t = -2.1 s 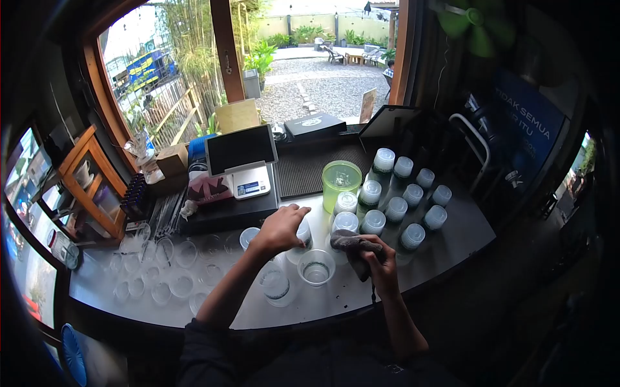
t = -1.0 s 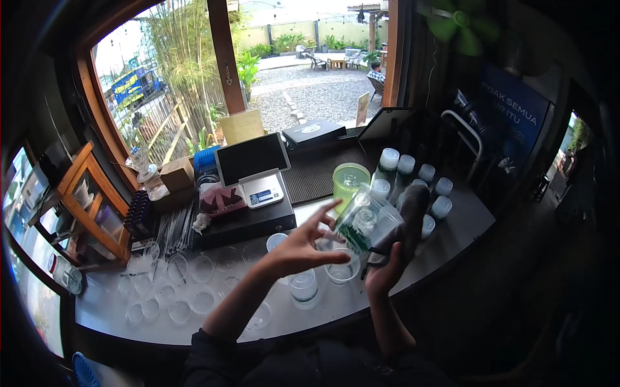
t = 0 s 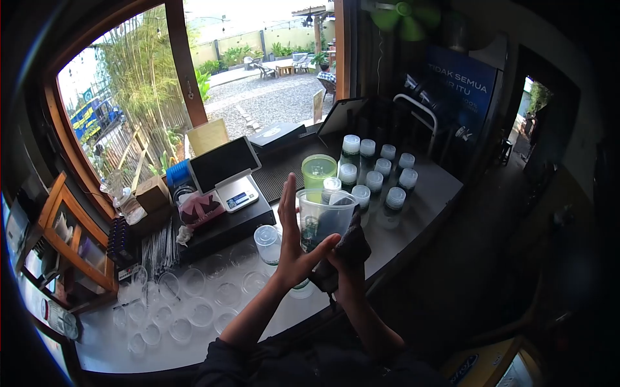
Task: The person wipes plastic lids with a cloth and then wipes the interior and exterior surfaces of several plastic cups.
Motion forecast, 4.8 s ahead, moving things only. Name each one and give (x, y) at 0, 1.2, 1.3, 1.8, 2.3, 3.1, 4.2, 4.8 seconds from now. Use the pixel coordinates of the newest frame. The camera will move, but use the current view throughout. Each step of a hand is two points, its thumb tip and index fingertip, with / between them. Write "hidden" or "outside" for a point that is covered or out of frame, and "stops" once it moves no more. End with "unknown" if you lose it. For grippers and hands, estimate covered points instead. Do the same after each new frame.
dark gray cloth: (347, 253) (355, 257) (355, 230) (394, 235) (378, 246) (359, 266) (381, 247) (389, 251)
clear plastic cup with green logo: (324, 221) (348, 223) (348, 227) (350, 251) (340, 250) (343, 249) (356, 265) (354, 279)
left hand: (339, 237)/(302, 184) (326, 227)/(341, 213) (335, 240)/(353, 224) (329, 247)/(347, 241) (336, 248)/(353, 237) (324, 232)/(361, 240) (363, 295)/(345, 242) (345, 293)/(373, 269)
right hand: (327, 252)/(333, 233) (385, 226)/(363, 216) (395, 217)/(364, 208) (402, 241)/(396, 224) (363, 246)/(386, 235) (351, 282)/(356, 273) (384, 239)/(386, 241) (391, 249)/(388, 247)

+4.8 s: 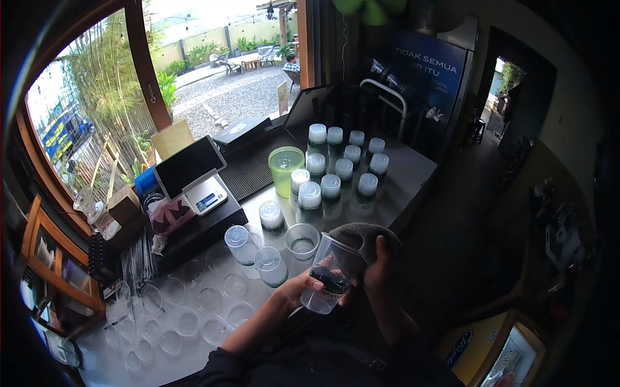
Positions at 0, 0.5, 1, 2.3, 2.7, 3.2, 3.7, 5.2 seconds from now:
dark gray cloth: (364, 240) (367, 246) (346, 243) (371, 215) (393, 190) (399, 176) (406, 178) (351, 221)
clear plastic cup with green logo: (329, 274) (338, 271) (335, 256) (341, 245) (385, 192) (411, 176) (379, 208) (348, 193)
left hand: (321, 290)/(349, 261) (328, 303)/(355, 274) (350, 285)/(340, 241) (300, 255)/(346, 263) (356, 210)/(381, 218) (381, 223)/(396, 208) (376, 237)/(346, 219) (370, 245)/(356, 232)
right hand: (366, 238)/(363, 237) (364, 248)/(365, 246) (336, 243)/(349, 244) (394, 209)/(364, 202) (377, 196)/(384, 183) (396, 175)/(388, 179) (421, 162)/(403, 163) (351, 227)/(342, 213)

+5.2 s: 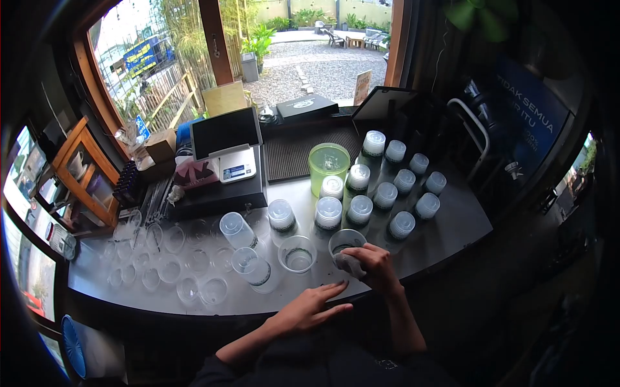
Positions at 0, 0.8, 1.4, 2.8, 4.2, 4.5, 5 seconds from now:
dark gray cloth: (353, 264) (337, 268) (330, 292) (321, 247) (279, 240) (262, 264) (256, 282)
clear plastic cup with green logo: (347, 250) (347, 250) (301, 284) (289, 240) stops
clear plastic cup with green logo: (281, 215) (284, 216) (284, 207) (279, 164) (256, 261) (250, 287) (251, 284)
left hand: (347, 307)/(347, 280) (285, 234)/(291, 204) (285, 222)/(286, 196) (289, 183)/(275, 151) (255, 302)/(259, 244) (232, 309)/(270, 284) (230, 256)/(274, 259)
right hand: (350, 270)/(346, 252) (333, 281)/(332, 260) (325, 303)/(322, 282) (306, 249)/(324, 232) (267, 230)/(283, 232) (265, 255)/(277, 251) (253, 311)/(283, 269)

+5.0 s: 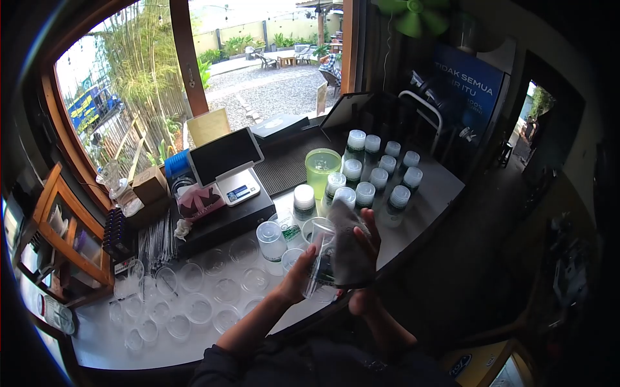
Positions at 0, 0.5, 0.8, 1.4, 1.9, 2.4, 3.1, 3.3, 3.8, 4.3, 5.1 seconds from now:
dark gray cloth: (351, 246) (360, 254) (358, 261) (369, 255) (370, 255) (408, 233) (426, 246) (439, 244) (445, 251) (459, 233) (453, 240)
clear plastic cup with green logo: (325, 266) (336, 272) (323, 276) (344, 264) (354, 265) (381, 262) (408, 266) (407, 264) (426, 253) (434, 253) (431, 256)
left hand: (307, 243)/(330, 241) (329, 258)/(337, 242) (308, 248)/(346, 274) (357, 293)/(344, 246) (369, 308)/(343, 248) (369, 287)/(400, 276) (396, 276)/(426, 262) (418, 275)/(411, 256) (439, 278)/(422, 245) (437, 266)/(433, 258) (436, 269)/(440, 265)
right hand: (360, 270)/(367, 225) (365, 238)/(363, 246) (365, 248)/(360, 249) (370, 248)/(374, 244) (371, 247)/(378, 244) (405, 231)/(403, 229) (431, 243)/(419, 228) (436, 243)/(428, 224) (442, 254)/(444, 238) (460, 231)/(454, 226) (451, 240)/(449, 232)

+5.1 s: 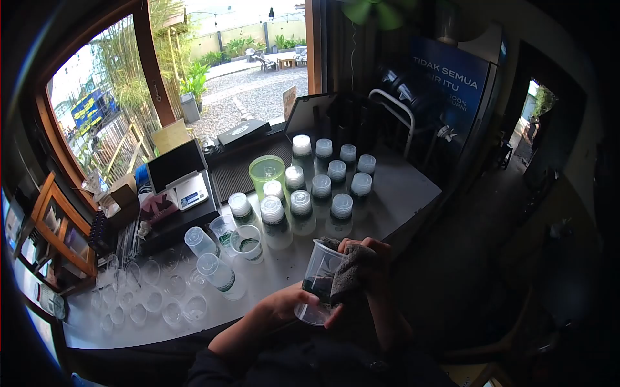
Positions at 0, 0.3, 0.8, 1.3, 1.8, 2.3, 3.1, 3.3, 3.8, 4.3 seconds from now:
dark gray cloth: (353, 268) (329, 259) (399, 239) (362, 237) (342, 239) (305, 262) (346, 201) (352, 200) (360, 245) (302, 254)
clear plastic cup with green logo: (321, 283) (332, 256) (331, 262) (321, 278) (307, 248) (310, 224) (314, 230) (308, 222) (290, 249) (268, 279)
left hand: (314, 301)/(341, 294) (336, 288)/(324, 263) (334, 264)/(324, 235) (316, 252)/(307, 247) (294, 236)/(306, 256) (275, 232)/(317, 230) (301, 239)/(325, 224) (294, 234)/(317, 212) (297, 271)/(304, 254) (285, 296)/(286, 293)
right hand: (348, 268)/(351, 257) (328, 255)/(342, 249) (415, 239)/(403, 218) (361, 248)/(360, 231) (333, 244)/(347, 225) (294, 282)/(293, 267) (360, 213)/(347, 201) (334, 231)/(334, 213) (385, 244)/(372, 234) (304, 244)/(310, 249)

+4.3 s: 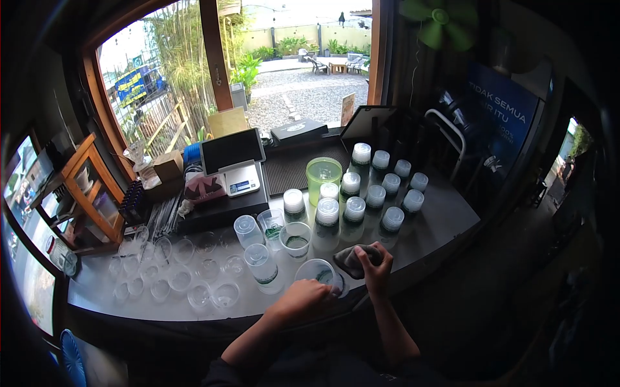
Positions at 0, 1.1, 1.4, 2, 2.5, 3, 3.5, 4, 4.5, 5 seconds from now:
dark gray cloth: (355, 259) (338, 208) (313, 198) (330, 194) (391, 233) (356, 245) (403, 242) (394, 272) (382, 239) (415, 229)
clear plastic cup with green logo: (319, 279) (303, 257) stops
clear plastic cup with green logo: (294, 203) (294, 203) (293, 197) (286, 171) (314, 220) (366, 258) (371, 291) (369, 282) (367, 262) (379, 254)
left hand: (332, 297)/(332, 295) (309, 251)/(296, 225) (307, 248)/(290, 225) (284, 202)/(282, 211) (298, 196)/(324, 200) (356, 265)/(356, 240) (370, 273)/(360, 238) (377, 251)/(389, 242) (347, 233)/(377, 230) (365, 245)/(378, 253)
right hand: (359, 250)/(362, 255) (308, 186)/(316, 174) (288, 208)/(291, 191) (298, 182)/(299, 155) (429, 226)/(426, 214) (344, 281)/(349, 258) (417, 239)/(420, 226) (393, 261)/(395, 261) (360, 276)/(386, 243) (406, 245)/(419, 231)

